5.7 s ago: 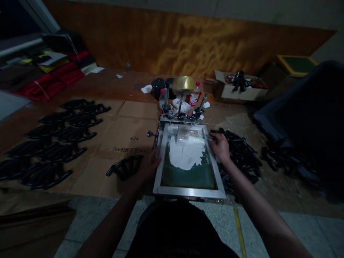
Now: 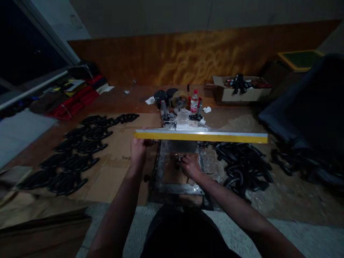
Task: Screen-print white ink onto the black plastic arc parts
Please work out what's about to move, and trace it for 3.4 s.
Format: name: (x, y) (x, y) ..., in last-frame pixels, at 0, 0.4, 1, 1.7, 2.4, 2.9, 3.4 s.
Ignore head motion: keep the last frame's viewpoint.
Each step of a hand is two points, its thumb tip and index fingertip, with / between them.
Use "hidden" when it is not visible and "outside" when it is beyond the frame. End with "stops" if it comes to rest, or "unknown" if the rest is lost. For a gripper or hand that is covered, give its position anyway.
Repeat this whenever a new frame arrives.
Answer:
aluminium screen-printing frame with green mesh: (191, 132) (187, 163) (185, 164) (187, 159) (190, 134) (190, 134) (187, 163)
ink-covered squeegee: (183, 118) (183, 118) (180, 169) (186, 119) stops
black plastic arc part: (179, 160) hidden hidden hidden hidden hidden (136, 168)
black plastic arc part: hidden hidden hidden hidden (207, 153) (187, 158) hidden
left hand: (146, 134)/(151, 135) (159, 156)/(163, 155) (166, 167)/(165, 160) (157, 154)/(162, 156) unknown

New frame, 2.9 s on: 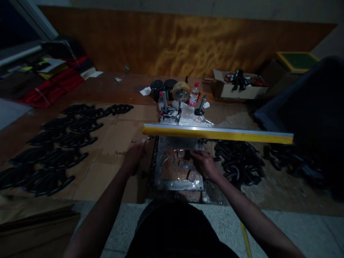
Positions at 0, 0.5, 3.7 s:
aluminium screen-printing frame with green mesh: (196, 129) (190, 160) (187, 161)
black plastic arc part: (189, 155) hidden (125, 168)
left hand: (144, 143)/(146, 148) (160, 156)/(162, 152) (160, 159)/(162, 155)
right hand: (200, 160)/(192, 154) (207, 141)/(209, 136) unknown

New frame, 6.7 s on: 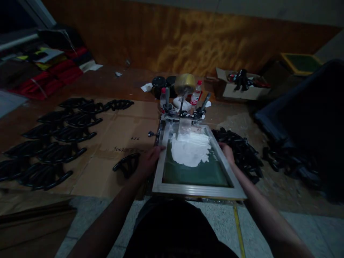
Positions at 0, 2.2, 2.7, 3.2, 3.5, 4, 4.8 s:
aluminium screen-printing frame with green mesh: (192, 156) (196, 129) (196, 129) (191, 157) (186, 158) (187, 158) (197, 128)
ink-covered squeegee: (185, 127) (185, 127) (185, 127) (185, 127) (182, 135) (180, 155) (188, 111)
left hand: (160, 148)/(164, 148) (128, 170)/(128, 171) unknown
right hand: (207, 143)/(210, 140) (218, 148)/(215, 146) (196, 154)/(191, 151) unknown

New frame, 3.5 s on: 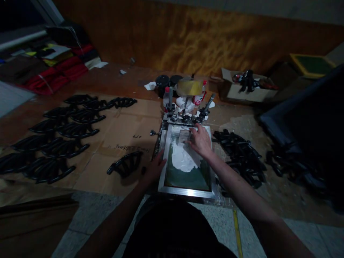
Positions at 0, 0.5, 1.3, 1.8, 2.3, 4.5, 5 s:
aluminium screen-printing frame with green mesh: (187, 159) (188, 159) (200, 131) (203, 130) stops
ink-covered squeegee: (185, 136) (182, 156) (192, 112) stops
bunch of black plastic arc parts: (126, 164) (126, 164) (126, 164) (126, 164) (122, 161) (121, 114) (121, 114)
left hand: (166, 159)/(164, 150) (165, 159)/(164, 151) (155, 115)/(167, 119) unknown
right hand: (188, 141)/(190, 130) (189, 161)/(184, 161) (201, 147)/(204, 151) (157, 171)/(155, 172) (131, 167)/(135, 161) (220, 185)/(219, 172) (223, 175)/(228, 169)

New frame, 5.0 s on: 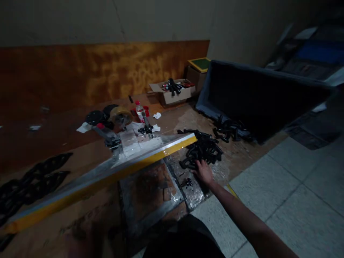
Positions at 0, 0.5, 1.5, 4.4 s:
aluminium screen-printing frame with green mesh: (126, 165) (126, 165) (153, 183) (156, 177)
black plastic arc part: (189, 165) (188, 156) hidden (82, 245)
right hand: (194, 169)/(196, 161) (187, 158)/(184, 154) (163, 148)/(164, 141) (166, 151)/(168, 146)

